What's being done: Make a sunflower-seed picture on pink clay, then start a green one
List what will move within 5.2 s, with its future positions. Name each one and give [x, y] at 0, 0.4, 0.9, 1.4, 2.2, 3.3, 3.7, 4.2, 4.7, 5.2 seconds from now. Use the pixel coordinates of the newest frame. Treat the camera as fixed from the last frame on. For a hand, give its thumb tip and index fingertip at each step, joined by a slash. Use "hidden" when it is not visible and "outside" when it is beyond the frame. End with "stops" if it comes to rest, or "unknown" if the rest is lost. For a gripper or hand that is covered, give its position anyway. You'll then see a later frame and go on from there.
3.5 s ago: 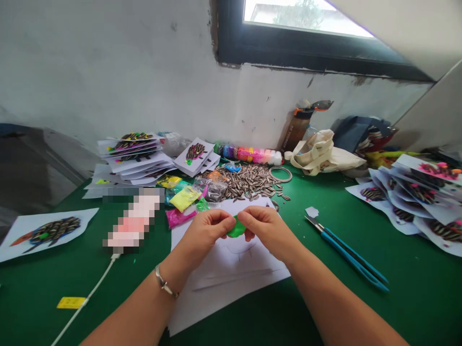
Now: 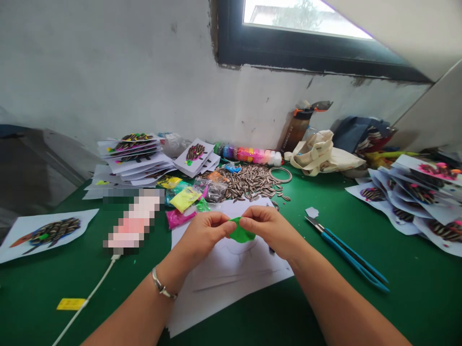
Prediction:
green clay piece: [241, 231] [241, 227] [237, 224] [234, 217] [237, 218] [243, 224] [243, 231] [243, 225] [244, 223] [241, 228]
left hand: [240, 224]/[235, 234] [236, 216]/[239, 219] [237, 215]/[236, 223] [235, 218]/[232, 214] [237, 217]/[235, 215] [243, 222]/[237, 207] [246, 230]/[241, 210] [244, 225]/[240, 213] [242, 220]/[238, 207] [240, 219]/[240, 219]
right hand: [239, 221]/[243, 228] [240, 220]/[240, 225] [238, 224]/[236, 207] [241, 217]/[239, 203] [246, 208]/[244, 220] [244, 209]/[244, 216] [237, 218]/[240, 224] [240, 212]/[241, 219] [242, 211]/[242, 217] [238, 218]/[237, 205]

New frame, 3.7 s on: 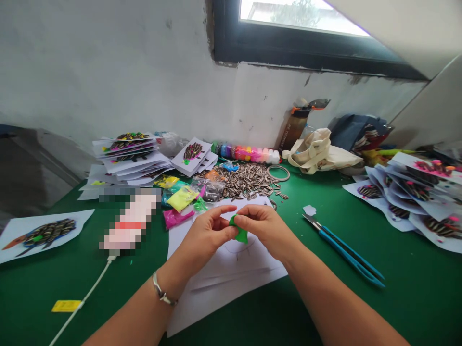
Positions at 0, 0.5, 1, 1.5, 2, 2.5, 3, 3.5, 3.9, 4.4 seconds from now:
green clay piece: [240, 230] [240, 224] [241, 222] [238, 227] [236, 224] [238, 222] [240, 227] [241, 229] [238, 240] [240, 241]
white paper sheet with outline drawing: [233, 244] [233, 244] [233, 244] [233, 244] [233, 244] [233, 244] [233, 244] [233, 244] [233, 244] [241, 249]
left hand: [243, 229]/[238, 209] [241, 225]/[238, 212] [239, 219]/[235, 206] [237, 219]/[237, 218] [233, 214]/[232, 219] [233, 213]/[230, 218] [236, 221]/[234, 215] [231, 215]/[230, 216] [226, 228]/[231, 229] [230, 238]/[235, 237]
right hand: [234, 218]/[237, 223] [237, 211]/[238, 218] [239, 210]/[239, 217] [235, 218]/[234, 204] [235, 223]/[234, 201] [234, 220]/[236, 222] [237, 222]/[237, 222] [236, 226]/[244, 233] [232, 240]/[244, 245] [235, 240]/[250, 242]

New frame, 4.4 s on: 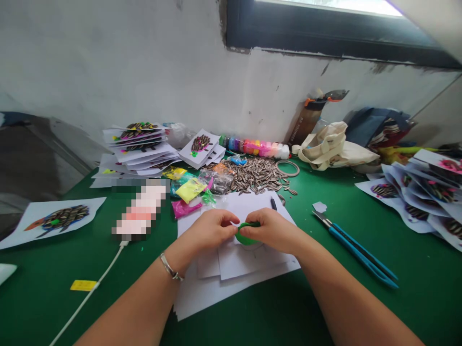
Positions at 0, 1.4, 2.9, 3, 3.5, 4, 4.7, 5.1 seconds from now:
left hand: [238, 230]/[243, 229] [234, 233]/[241, 229] [240, 235]/[242, 223] [240, 235]/[242, 224] [240, 235]/[242, 222] stops
right hand: [243, 232]/[258, 235] [245, 234]/[251, 239] [255, 226]/[254, 229] [258, 223]/[255, 225] [262, 222]/[264, 227] [270, 219]/[268, 225] [272, 218]/[267, 227] [276, 235]/[261, 241]

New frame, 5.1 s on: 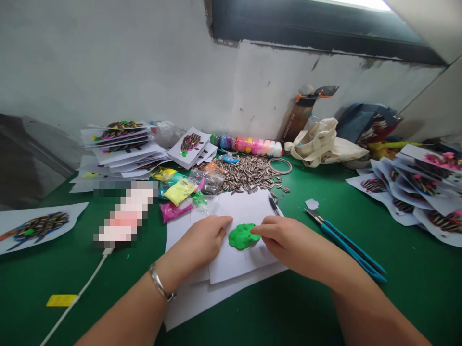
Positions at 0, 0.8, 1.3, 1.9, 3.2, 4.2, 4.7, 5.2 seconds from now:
left hand: [224, 229]/[233, 221] [222, 228]/[233, 221] [221, 228]/[233, 223] [221, 230]/[232, 233] [222, 230]/[234, 224] stops
right hand: [267, 237]/[252, 244] [225, 266]/[232, 241] [226, 273]/[231, 246] [225, 277]/[228, 250] [246, 270]/[237, 246] [241, 279]/[232, 252] [241, 277]/[233, 248] [248, 277]/[240, 253]

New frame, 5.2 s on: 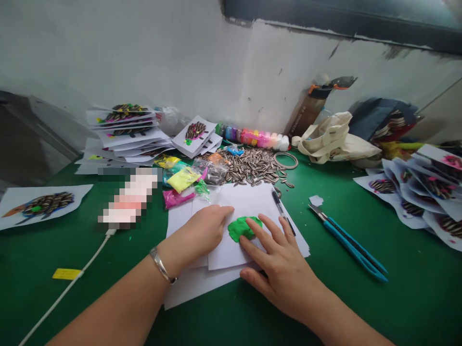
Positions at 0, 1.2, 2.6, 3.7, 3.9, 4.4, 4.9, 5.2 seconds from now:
right hand: [247, 265]/[240, 242] [257, 254]/[250, 240] [265, 240]/[258, 230] [255, 232]/[250, 218] [256, 233]/[250, 216] [251, 236]/[246, 218] [248, 236]/[243, 217] [247, 239]/[242, 219]

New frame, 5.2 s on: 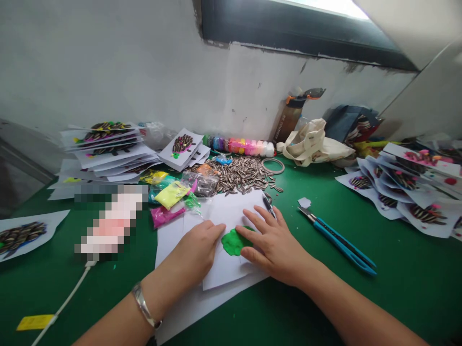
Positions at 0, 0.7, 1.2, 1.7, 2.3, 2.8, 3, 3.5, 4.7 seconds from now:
left hand: [216, 236]/[229, 231] [216, 237]/[229, 233] [216, 237]/[229, 233] [215, 237]/[228, 233] [215, 237]/[229, 231] [214, 234]/[226, 229] [209, 225]/[218, 220] [231, 256]/[229, 220] [230, 254]/[228, 220]
right hand: [243, 250]/[236, 230] [239, 256]/[232, 232] [236, 257]/[229, 236] [236, 253]/[229, 230] [237, 259]/[232, 228] [248, 246]/[246, 214] [252, 249]/[248, 225] [260, 245]/[251, 228] [248, 260]/[241, 237]

